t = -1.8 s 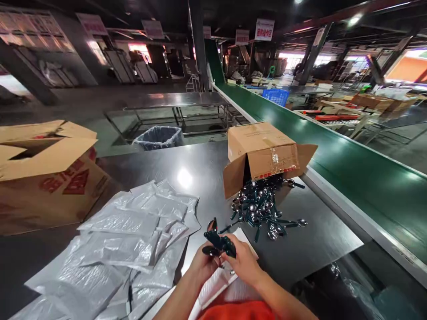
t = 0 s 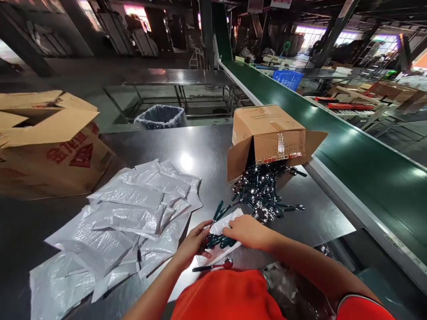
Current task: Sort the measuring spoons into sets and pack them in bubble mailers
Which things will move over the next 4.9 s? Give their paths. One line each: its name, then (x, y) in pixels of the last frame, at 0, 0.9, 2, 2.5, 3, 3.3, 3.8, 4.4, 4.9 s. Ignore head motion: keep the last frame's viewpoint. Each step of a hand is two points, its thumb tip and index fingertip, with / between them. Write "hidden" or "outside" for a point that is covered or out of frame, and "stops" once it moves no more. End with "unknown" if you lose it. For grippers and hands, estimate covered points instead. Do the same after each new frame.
bunch of dark-handled measuring spoons: (217, 241) (250, 220) (234, 226) (229, 224) (225, 233) (187, 230) (181, 220) (208, 229) (210, 234)
single dark-handled measuring spoon: (213, 267) (213, 267) (213, 267) (213, 267) (213, 267) (213, 267) (215, 244) (219, 231) hidden
left hand: (213, 227)/(213, 222) (208, 229)/(207, 232) (230, 240)/(228, 231) (232, 243)/(227, 226) (219, 229)/(227, 240) (192, 233)/(193, 233) (181, 223)/(186, 225) (204, 228)/(209, 233) (204, 235)/(208, 239)
right hand: (235, 233)/(228, 236) (252, 201)/(243, 197) (234, 214)/(233, 207) (227, 214)/(227, 203) (226, 225)/(221, 212) (212, 233)/(212, 235) (215, 247)/(218, 250) (216, 237)/(215, 241) (229, 232)/(230, 222)

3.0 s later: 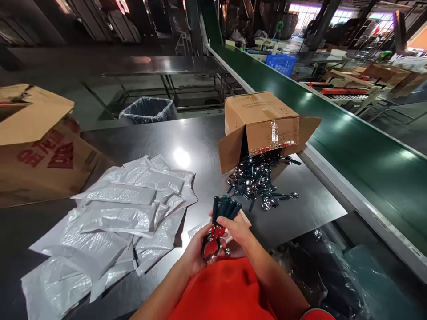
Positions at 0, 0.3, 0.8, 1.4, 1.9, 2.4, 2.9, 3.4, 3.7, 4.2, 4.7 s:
bunch of dark-handled measuring spoons: (220, 227) (179, 226) (173, 216) (202, 223) (203, 228) (203, 232) (204, 234) (209, 237) (210, 237) (213, 235) (222, 242)
single dark-handled measuring spoon: (210, 258) (210, 258) (210, 237) (211, 225) hidden hidden hidden hidden hidden hidden hidden
left hand: (214, 222)/(222, 233) (185, 229)/(186, 229) (175, 219)/(179, 221) (198, 223)/(203, 227) (199, 230)/(203, 233) (202, 231)/(202, 235) (203, 232)/(205, 239) (205, 233)/(206, 240) (205, 233)/(207, 240) (205, 234)/(208, 246) (214, 233)/(215, 237)
right hand: (219, 218)/(214, 206) (206, 227)/(208, 228) (211, 240)/(215, 242) (209, 231)/(209, 235) (222, 225)/(222, 215) (222, 230)/(211, 217) (227, 227)/(212, 216) (222, 227)/(216, 219) (218, 232)/(215, 225) (220, 229)/(217, 216) (232, 226)/(232, 229)

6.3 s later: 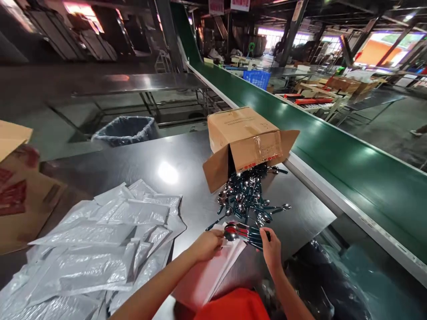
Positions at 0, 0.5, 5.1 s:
bunch of dark-handled measuring spoons: (246, 235) (235, 253) hidden
white bubble mailer: (208, 269) (211, 287) (216, 293)
left hand: (219, 250)/(220, 254) (226, 257)/(233, 235) (190, 275)/(190, 293)
right hand: (260, 229)/(259, 232) (238, 250)/(232, 242) (250, 257)/(240, 229)

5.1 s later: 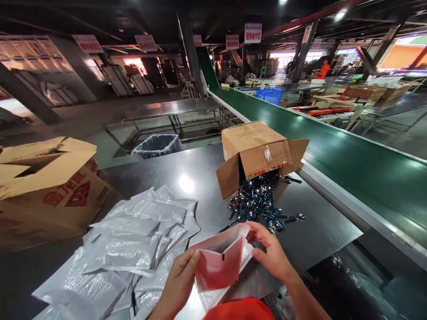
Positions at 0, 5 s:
white bubble mailer: (220, 261) (127, 243)

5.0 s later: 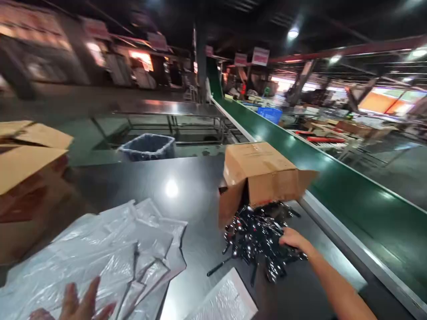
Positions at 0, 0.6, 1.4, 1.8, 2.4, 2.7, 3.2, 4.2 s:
single dark-handled measuring spoon: hidden hidden hidden hidden hidden hidden (277, 273) outside

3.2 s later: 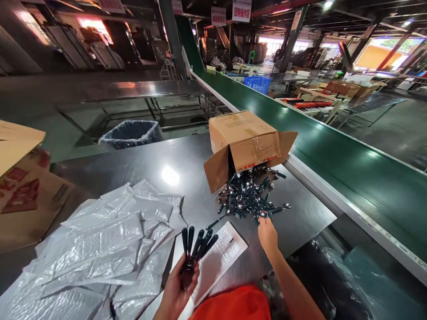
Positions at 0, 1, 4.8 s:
bunch of dark-handled measuring spoons: (193, 253) (202, 247) (196, 236)
single dark-handled measuring spoon: (263, 216) (227, 256) hidden
left hand: (188, 254)/(192, 260) (194, 248)/(199, 248) (191, 240)/(191, 242)
right hand: (261, 224)/(258, 222) (246, 239)/(242, 235) (220, 226)/(226, 214)

